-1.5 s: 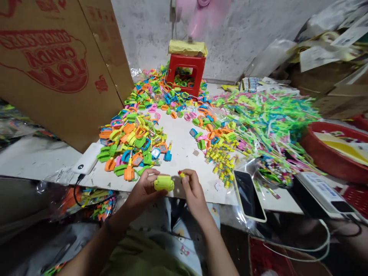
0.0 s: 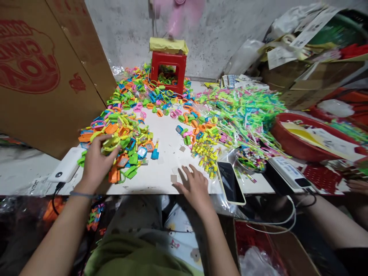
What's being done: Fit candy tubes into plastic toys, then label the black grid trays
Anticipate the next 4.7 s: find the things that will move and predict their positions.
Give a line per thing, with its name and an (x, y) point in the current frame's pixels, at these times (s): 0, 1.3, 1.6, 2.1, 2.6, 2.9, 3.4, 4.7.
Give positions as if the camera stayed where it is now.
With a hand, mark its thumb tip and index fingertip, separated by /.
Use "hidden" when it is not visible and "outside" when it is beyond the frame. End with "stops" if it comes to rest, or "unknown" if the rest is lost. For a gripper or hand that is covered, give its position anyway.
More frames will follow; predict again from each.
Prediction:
small clear plastic cover: (175, 170) (176, 172) (172, 171) (173, 179) (156, 197) (114, 205) hidden hidden
left hand: (120, 145)/(112, 136) (162, 173)/(168, 168) (167, 174)/(169, 165) (174, 182)/(175, 175) (157, 203)/(157, 194) (118, 207)/(120, 198) (84, 190)/(81, 186) (146, 193)/(148, 188)
right hand: (178, 180)/(183, 167) (180, 177)/(179, 170) (178, 175)/(174, 171) (177, 184)/(176, 173) (163, 208)/(164, 193) (155, 212)/(152, 208) (151, 213)/(146, 206) (196, 182)/(198, 173)

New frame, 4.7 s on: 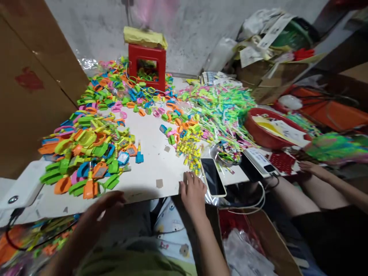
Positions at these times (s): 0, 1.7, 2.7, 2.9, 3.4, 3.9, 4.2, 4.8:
blue plastic toy watch: (163, 129) (165, 129) (167, 141) (166, 144) (168, 145) (165, 145) (164, 147) (159, 155)
left hand: (128, 205)/(132, 198) (172, 138)/(171, 131) (168, 144)/(166, 136) (167, 148)/(164, 139) (168, 149)/(165, 139) (165, 152)/(163, 141) (165, 154)/(163, 144) (163, 155)/(164, 153)
right hand: (182, 182)/(183, 173) (197, 137)/(195, 133) (173, 140)/(171, 138) (177, 139)/(174, 137) (177, 171)/(183, 162) (185, 184)/(184, 174) (184, 196)/(178, 191) (187, 186)/(185, 180)

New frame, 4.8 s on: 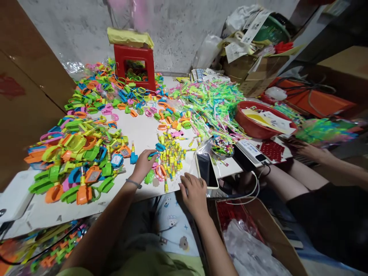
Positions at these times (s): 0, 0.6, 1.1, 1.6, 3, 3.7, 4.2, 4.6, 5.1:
blue plastic toy watch: (153, 154) (145, 150) (140, 183) (142, 198) (120, 155) hidden hidden hidden hidden
yellow candy tube: hidden (165, 185) (164, 186) (164, 203) (126, 151) hidden hidden hidden hidden
green plastic toy watch: (149, 176) (149, 176) (149, 176) (149, 176) (149, 176) (151, 187) (149, 190) (148, 192) (140, 199)
yellow candy tube: hidden hidden hidden hidden (172, 178) (164, 186) (162, 189) (161, 191) (153, 199)
left hand: (157, 154)/(158, 152) (146, 148)/(145, 147) (145, 186)/(144, 176) (155, 208)/(148, 192) (131, 154)/(130, 146) (158, 195)/(151, 177) (155, 198)/(155, 179) (155, 198)/(155, 180) (149, 203)/(149, 192)
right hand: (182, 182)/(180, 176) (172, 190)/(166, 183) (166, 189)/(165, 185) (164, 205)/(160, 200) (169, 177)/(174, 179) (164, 188)/(159, 183) (166, 193)/(165, 194) (165, 195)/(162, 196) (153, 201)/(155, 204)

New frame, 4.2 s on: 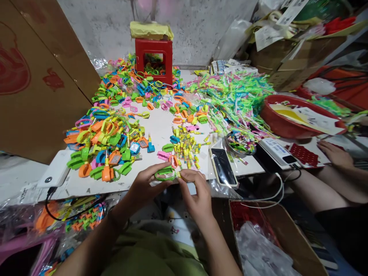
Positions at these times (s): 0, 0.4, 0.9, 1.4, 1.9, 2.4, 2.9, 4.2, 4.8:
green plastic toy watch: (165, 174) (164, 176) (156, 182) (125, 128) hidden hidden hidden hidden hidden
yellow candy tube: (178, 175) (176, 176) (168, 185) hidden hidden hidden hidden hidden hidden
pink plastic toy watch: (164, 156) (164, 156) (164, 156) (164, 156) (167, 160) (163, 172) (164, 173) (166, 174) (168, 175)
yellow candy tube: hidden hidden hidden (183, 167) (186, 169) (180, 174) (181, 176) (180, 179) (182, 180)
left hand: (171, 182)/(171, 165) (171, 182)/(171, 166) (164, 187)/(163, 178) (136, 127)/(136, 117) (171, 163)/(169, 157) (171, 179)/(169, 165) (172, 180)/(170, 166) (174, 181)/(171, 168) (175, 183)/(173, 170)
right hand: (181, 179)/(181, 180) (180, 181)/(177, 181) (168, 186)/(170, 189) (182, 168)/(185, 171) (187, 172)/(184, 169) (182, 176)/(178, 171) (183, 179)/(179, 174) (181, 182)/(177, 180) (183, 182)/(179, 178)

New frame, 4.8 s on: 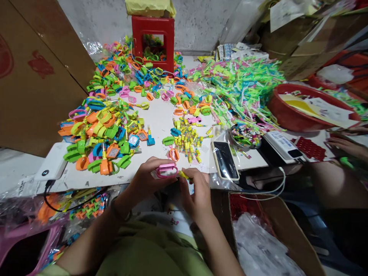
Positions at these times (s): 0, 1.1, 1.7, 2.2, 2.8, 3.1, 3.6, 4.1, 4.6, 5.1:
orange plastic toy watch: (174, 155) (175, 156) (156, 149) (160, 164) (157, 168) (155, 170) (159, 174) (135, 156) hidden hidden
yellow candy tube: hidden (186, 162) (174, 162) (174, 165) (173, 171) (175, 176) (173, 176) (151, 157) hidden hidden
green plastic toy watch: (168, 141) (168, 141) (168, 141) (168, 141) (168, 141) (168, 141) (168, 141) (168, 141) (165, 142) (169, 158)
yellow candy tube: hidden hidden hidden hidden hidden hidden hidden hidden (184, 154) (186, 161)
left hand: (175, 178)/(173, 165) (169, 157)/(178, 147) (158, 150)/(156, 147) (164, 166)/(160, 162) (164, 173)/(161, 160) (164, 182)/(159, 159) (172, 184)/(158, 169) (146, 158)/(138, 147) (165, 140)/(167, 136) (175, 165)/(171, 151)
right hand: (183, 177)/(180, 173) (187, 163)/(183, 159) (173, 160)/(175, 162) (248, 86)/(255, 86) (175, 173)/(170, 167) (176, 178)/(171, 170) (176, 180)/(171, 177) (172, 166)/(173, 157) (186, 156)/(186, 153) (186, 164)/(182, 159)

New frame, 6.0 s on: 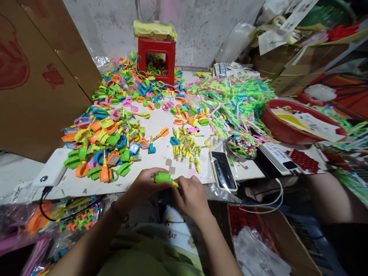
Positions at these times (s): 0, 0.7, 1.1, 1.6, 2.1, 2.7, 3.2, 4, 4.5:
blue plastic toy watch: (175, 141) (175, 141) (175, 141) (172, 146) (167, 170) (167, 177) (145, 139) hidden hidden
yellow candy tube: hidden (191, 164) (195, 169) (192, 170) (182, 175) (178, 181) (157, 144) hidden hidden
yellow candy tube: hidden hidden hidden hidden (198, 165) (198, 165) (196, 166) (191, 173) hidden
left hand: (172, 183)/(168, 174) (160, 132)/(164, 126) (169, 137)/(171, 135) (176, 149)/(174, 146) (173, 171)/(170, 172) (171, 177)/(171, 182) (149, 138)/(149, 142) (178, 120)/(174, 111) (177, 103)/(169, 97)
right hand: (173, 184)/(175, 186) (187, 168)/(190, 170) (196, 172)/(193, 169) (191, 173)/(189, 169) (183, 179)/(182, 173) (175, 183)/(176, 188) (193, 170)/(194, 166) (190, 174)/(187, 173) unknown

